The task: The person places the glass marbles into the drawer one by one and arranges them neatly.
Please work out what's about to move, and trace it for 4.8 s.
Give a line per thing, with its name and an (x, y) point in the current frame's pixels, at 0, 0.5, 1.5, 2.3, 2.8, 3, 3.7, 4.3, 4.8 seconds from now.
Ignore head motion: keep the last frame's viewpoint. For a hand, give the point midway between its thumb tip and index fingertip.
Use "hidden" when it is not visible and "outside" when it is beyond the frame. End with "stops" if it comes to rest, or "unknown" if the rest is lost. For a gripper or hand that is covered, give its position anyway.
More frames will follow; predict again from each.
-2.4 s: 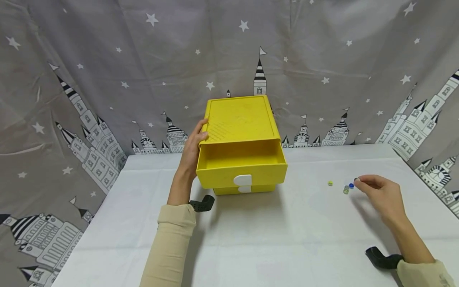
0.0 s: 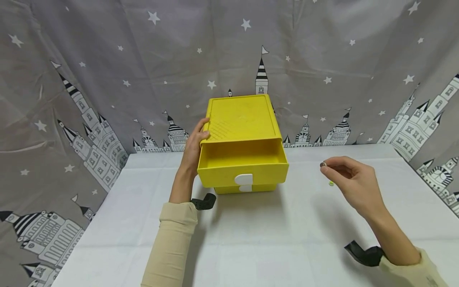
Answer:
dark glass marble: (323, 164) (303, 155) (271, 146) hidden hidden hidden hidden hidden hidden
right hand: (314, 167) (295, 157) (262, 150) (265, 150) (267, 151) (268, 151) (281, 152) (296, 159) (313, 166)

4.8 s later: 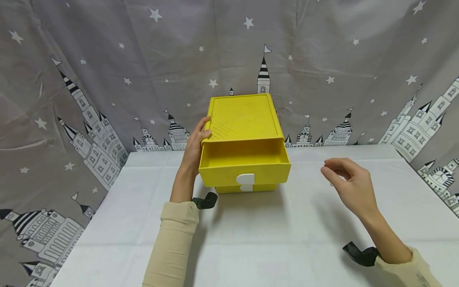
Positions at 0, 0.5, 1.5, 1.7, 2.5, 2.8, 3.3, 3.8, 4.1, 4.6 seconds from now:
right hand: (315, 166) (326, 173) (335, 176) (335, 177) (337, 188) (338, 190) (338, 191) (338, 196) stops

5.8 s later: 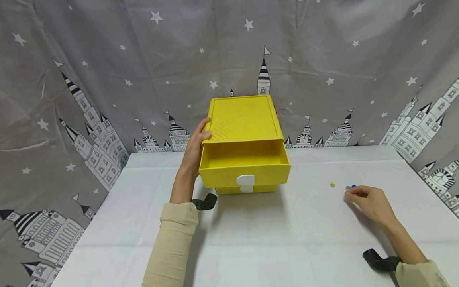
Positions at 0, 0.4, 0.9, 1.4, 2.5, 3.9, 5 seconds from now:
olive-yellow glass marble: (346, 193) (344, 190) (347, 185) (347, 180) (334, 174) (288, 151) hidden
right hand: (337, 194) (333, 189) (337, 184) (337, 181) (324, 176) (278, 154) (283, 154)

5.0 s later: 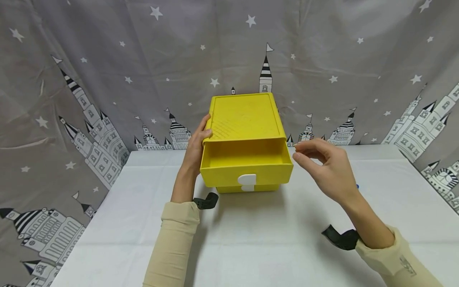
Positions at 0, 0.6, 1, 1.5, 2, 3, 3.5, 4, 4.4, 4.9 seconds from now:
right hand: (286, 153) (291, 157) (299, 161) (312, 170) (327, 177) (346, 178) (346, 182) (343, 184) (340, 186) (341, 190)

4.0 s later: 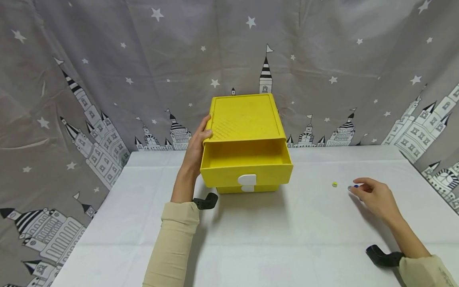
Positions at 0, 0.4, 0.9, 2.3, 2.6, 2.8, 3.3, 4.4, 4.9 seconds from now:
clear gray glass marble: (350, 188) (350, 188) (350, 189) (350, 190) (351, 191) (351, 191) (351, 187) (350, 179) (338, 178)
right hand: (343, 185) (341, 187) (341, 191) (342, 189) (342, 189) (341, 189) (341, 187) (340, 180) (327, 178)

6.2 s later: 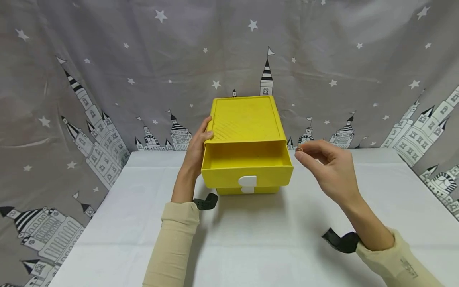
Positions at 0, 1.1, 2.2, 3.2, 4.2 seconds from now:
right hand: (289, 152) (274, 148) (289, 162) (307, 178) (334, 180)

